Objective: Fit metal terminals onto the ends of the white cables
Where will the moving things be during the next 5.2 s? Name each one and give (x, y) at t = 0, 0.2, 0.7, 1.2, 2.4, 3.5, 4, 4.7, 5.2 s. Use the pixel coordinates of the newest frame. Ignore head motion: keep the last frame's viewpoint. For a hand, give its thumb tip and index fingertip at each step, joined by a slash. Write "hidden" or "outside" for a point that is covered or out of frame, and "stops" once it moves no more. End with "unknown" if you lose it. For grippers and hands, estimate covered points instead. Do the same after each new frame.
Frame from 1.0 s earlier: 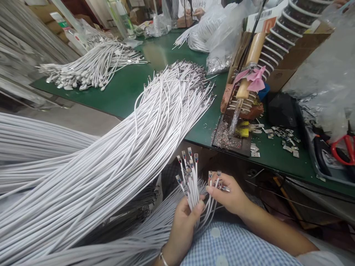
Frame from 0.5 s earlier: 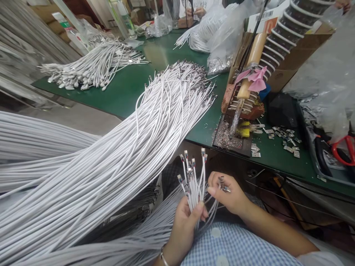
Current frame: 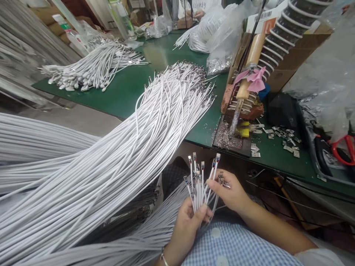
bunch of white cables with metal connectors: (199, 194) (199, 194) (199, 195) (199, 196) (199, 196) (193, 195) (190, 198) (189, 180) (197, 177)
left hand: (205, 205)/(205, 207) (205, 204)/(204, 205) (206, 205)/(205, 202) (204, 205)/(204, 199) (204, 204)/(204, 194) (197, 201)/(199, 201) (203, 204)/(203, 201) (203, 180)/(201, 184) (210, 180)/(207, 183)
right hand: (208, 182)/(210, 186) (207, 185)/(213, 190) (207, 185)/(209, 190) (205, 188)/(207, 191) (208, 183)/(213, 190) (213, 185)/(206, 188) (211, 188)/(203, 189) (272, 190)/(255, 175) (279, 180)/(278, 189)

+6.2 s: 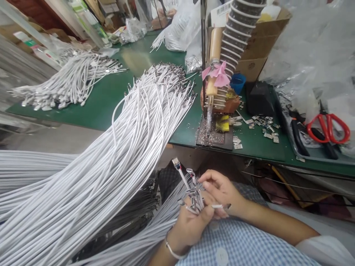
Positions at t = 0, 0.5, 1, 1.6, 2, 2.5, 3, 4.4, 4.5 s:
bunch of white cables with metal connectors: (194, 198) (179, 181) (181, 163) (179, 152) (179, 152) (181, 163) (191, 183) (193, 187) (193, 187)
left hand: (212, 207)/(220, 213) (195, 184)/(194, 187) (195, 164)/(196, 167) (195, 153)/(195, 155) (194, 153)/(194, 154) (195, 163)/(194, 166) (198, 186)/(203, 185) (200, 188)/(203, 192) (200, 189)/(203, 195)
right hand: (205, 181)/(201, 183) (221, 186)/(226, 191) (221, 154)/(221, 158) (219, 144)/(219, 149) (219, 146)/(219, 151) (220, 155)/(219, 160) (216, 175)/(217, 180) (202, 184)/(205, 191) (202, 185)/(205, 192)

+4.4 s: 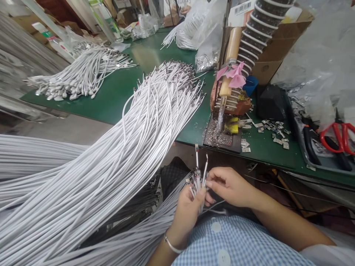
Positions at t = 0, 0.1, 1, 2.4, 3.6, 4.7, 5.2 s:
bunch of white cables with metal connectors: (198, 186) (198, 186) (200, 187) (202, 190) (188, 188) (201, 187) (192, 182)
left hand: (204, 188)/(207, 192) (205, 189)/(208, 195) (205, 191)/(207, 191) (207, 193)/(208, 193) (193, 181)/(201, 182) (207, 189)/(210, 191) (204, 180)/(205, 184)
right hand: (208, 184)/(210, 191) (208, 185)/(211, 192) (215, 171)/(222, 182) (210, 178)/(210, 182) (217, 171)/(219, 181) (212, 178)/(214, 186) (233, 190)/(228, 188)

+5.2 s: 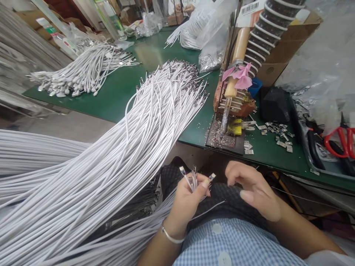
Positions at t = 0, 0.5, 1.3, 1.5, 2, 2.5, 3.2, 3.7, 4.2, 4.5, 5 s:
bunch of white cables with metal connectors: (194, 183) (201, 155) (203, 144) (203, 144) (203, 153) (206, 175) (207, 180) (210, 188) (209, 187) (208, 186) (201, 157)
left hand: (206, 181)/(207, 186) (215, 156)/(215, 160) (217, 143)/(216, 148) (217, 143)/(216, 148) (217, 154)/(216, 158) (213, 177)/(218, 174) (213, 183)/(218, 186) (216, 187)/(220, 192) (212, 186)/(219, 189) (215, 187)/(217, 185) (213, 155)/(211, 159)
right hand: (236, 193)/(231, 191) (235, 157)/(234, 161) (232, 147)/(229, 147) (231, 147)/(229, 148) (232, 158)/(228, 160) (226, 177)/(225, 182) (222, 179)/(217, 180) (218, 176)/(223, 181) (218, 173)/(226, 185) (220, 170)/(229, 180) (231, 156)/(230, 159)

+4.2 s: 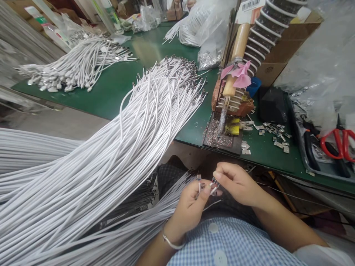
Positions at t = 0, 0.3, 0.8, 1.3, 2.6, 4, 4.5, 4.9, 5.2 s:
bunch of white cables with metal connectors: (205, 188) (204, 186) (198, 157) (200, 150) (206, 178) (212, 190) (211, 186) (209, 186) (182, 198)
left hand: (209, 187)/(216, 189) (211, 188)/(213, 185) (209, 156)/(208, 159) (213, 147)/(211, 151) (220, 181)/(219, 183) (216, 185)/(217, 196) (214, 187)/(217, 194) (211, 187)/(218, 187) (194, 194)/(199, 181)
right hand: (214, 174)/(222, 186) (217, 170)/(225, 181) (228, 157)/(227, 159) (227, 147)/(225, 150) (222, 169)/(225, 175) (224, 174)/(222, 180) (222, 181)/(220, 182) (224, 180)/(222, 181) (226, 190)/(234, 195)

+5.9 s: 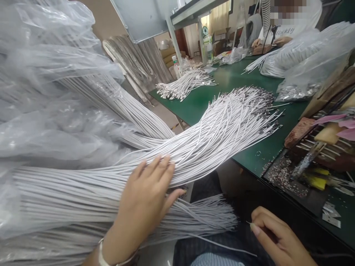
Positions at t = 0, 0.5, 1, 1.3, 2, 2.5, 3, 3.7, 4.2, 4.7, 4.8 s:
bunch of white cables with metal connectors: hidden (201, 163) (211, 149) (198, 134) (186, 150) (195, 161) (202, 169) (208, 176) stops
left hand: (179, 187)/(175, 167) (209, 184)/(210, 172) (216, 162)/(217, 164) (205, 140)/(195, 139) (188, 172)/(201, 149) (213, 178)/(209, 179) (215, 191)/(213, 190) (224, 209)/(220, 207) (224, 214)/(224, 206) (222, 212)/(219, 207) (221, 211)/(218, 207)
right hand: (254, 226)/(260, 241) (258, 226)/(266, 241) (255, 226)/(265, 240) (255, 227)/(264, 240) (216, 171)/(214, 176) (220, 209)/(222, 215) (214, 246)/(218, 256) (224, 204)/(225, 202) (226, 199)/(229, 206) (228, 204)/(230, 211) (228, 205)/(229, 211)

